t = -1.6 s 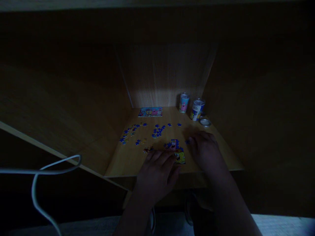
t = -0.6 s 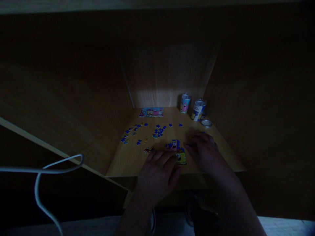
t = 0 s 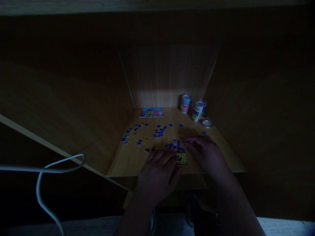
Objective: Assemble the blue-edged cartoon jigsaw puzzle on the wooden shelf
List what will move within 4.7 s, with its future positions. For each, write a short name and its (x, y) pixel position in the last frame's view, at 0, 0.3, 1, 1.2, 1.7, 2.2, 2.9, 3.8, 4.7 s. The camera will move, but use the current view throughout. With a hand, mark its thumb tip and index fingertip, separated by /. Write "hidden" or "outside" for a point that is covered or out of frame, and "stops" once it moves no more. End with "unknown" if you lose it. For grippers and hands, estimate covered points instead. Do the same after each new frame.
blue jigsaw piece: (187, 144) (184, 145) (182, 146) stops
blue jigsaw piece: (165, 128) (165, 128) (165, 128) (165, 128) (165, 128) (165, 127) (165, 126) (170, 130) (180, 141)
right hand: (188, 144)/(185, 143) (185, 144)/(183, 145) (183, 145)/(183, 147) (183, 145)/(182, 147) (190, 145)/(182, 147) (168, 128)/(163, 129) (167, 130)/(167, 131) (170, 132)/(169, 130) (182, 142)/(181, 142)

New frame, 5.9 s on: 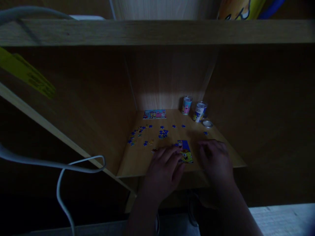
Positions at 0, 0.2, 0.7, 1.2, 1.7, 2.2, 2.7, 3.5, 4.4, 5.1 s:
pink jigsaw piece: hidden hidden (159, 154) (160, 155) (161, 155) (162, 156) (164, 156) (166, 158) stops
left hand: (181, 163)/(184, 156) (158, 152)/(162, 148) (150, 152)/(153, 151) (155, 158)/(161, 161) (162, 166)/(167, 166) (160, 164)/(161, 161) (163, 160)/(164, 162) (164, 160)/(166, 162) (166, 155)/(167, 157) (166, 157)/(165, 160)

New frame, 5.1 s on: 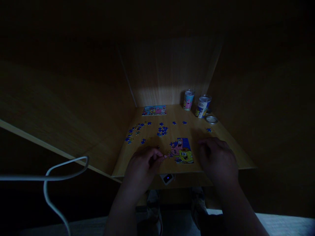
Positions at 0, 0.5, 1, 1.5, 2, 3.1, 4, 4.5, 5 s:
pink jigsaw piece: (165, 156) (167, 155) (172, 157) (174, 159) (175, 159) (176, 158) (177, 159) (176, 158) hidden
left hand: (163, 158)/(162, 160) (164, 157)/(164, 160) (169, 160)/(172, 162) (171, 163)/(175, 162) (171, 162)/(175, 163) (173, 160)/(178, 160) (175, 162)/(178, 162) (175, 160)/(175, 164) (179, 166)/(181, 166)
right hand: (203, 146)/(200, 145) (203, 146)/(200, 144) (204, 146)/(200, 144) (204, 146)/(200, 144) (204, 146)/(200, 144) (204, 146)/(200, 144) (204, 146)/(200, 144) (195, 154)/(189, 157) (193, 157)/(186, 160)

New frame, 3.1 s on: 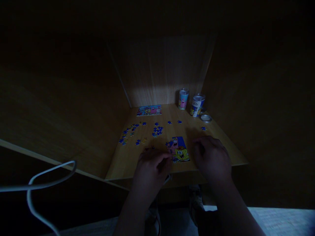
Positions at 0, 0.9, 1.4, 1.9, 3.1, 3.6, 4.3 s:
left hand: (168, 160)/(173, 160) (170, 162)/(173, 163) (170, 160)/(169, 164) (174, 166)/(176, 166) (151, 153)/(152, 155) (146, 151)/(147, 152) (139, 147)/(141, 146)
right hand: (198, 145)/(195, 143) (198, 145)/(194, 143) (190, 153)/(183, 157) (188, 156)/(181, 160) (189, 156)/(181, 159) (209, 144)/(201, 139) (214, 146)/(207, 142)

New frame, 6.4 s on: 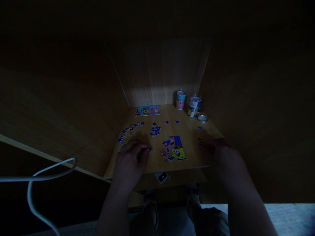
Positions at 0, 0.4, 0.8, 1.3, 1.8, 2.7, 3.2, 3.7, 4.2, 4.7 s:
dark red jigsaw piece: (145, 150) (145, 150) (145, 150) (145, 150) (145, 150) (146, 154) (152, 160) (160, 164) (161, 161) (165, 160)
left hand: (147, 150)/(148, 149) (147, 150)/(149, 149) (145, 150)/(147, 150) (137, 151)/(141, 150) (137, 155)/(147, 148) (141, 158)/(146, 159) (151, 162)/(154, 162) (158, 165)/(160, 165) (158, 164)/(159, 164) (162, 161)/(163, 161)
right hand: (202, 145)/(204, 146) (202, 144)/(204, 144) (201, 142)/(202, 141) (199, 141)/(198, 140) (198, 141)/(198, 141) (198, 142)/(199, 141) (198, 142)/(199, 141) (194, 143)/(193, 142) (176, 153)/(176, 153) (176, 153)/(176, 153)

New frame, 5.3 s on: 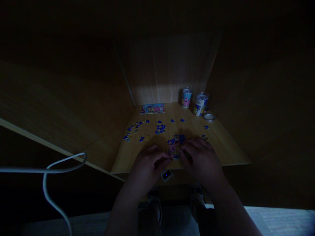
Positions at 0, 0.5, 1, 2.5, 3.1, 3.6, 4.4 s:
dark multicolored jigsaw piece: hidden hidden (157, 149) (162, 154) (160, 153) (159, 152) (159, 149)
left hand: (168, 160)/(171, 162) (156, 152)/(159, 153) (154, 150)/(156, 150) (160, 154)/(160, 156) (158, 155)/(161, 155) (157, 154)/(156, 155) (156, 149)/(160, 147)

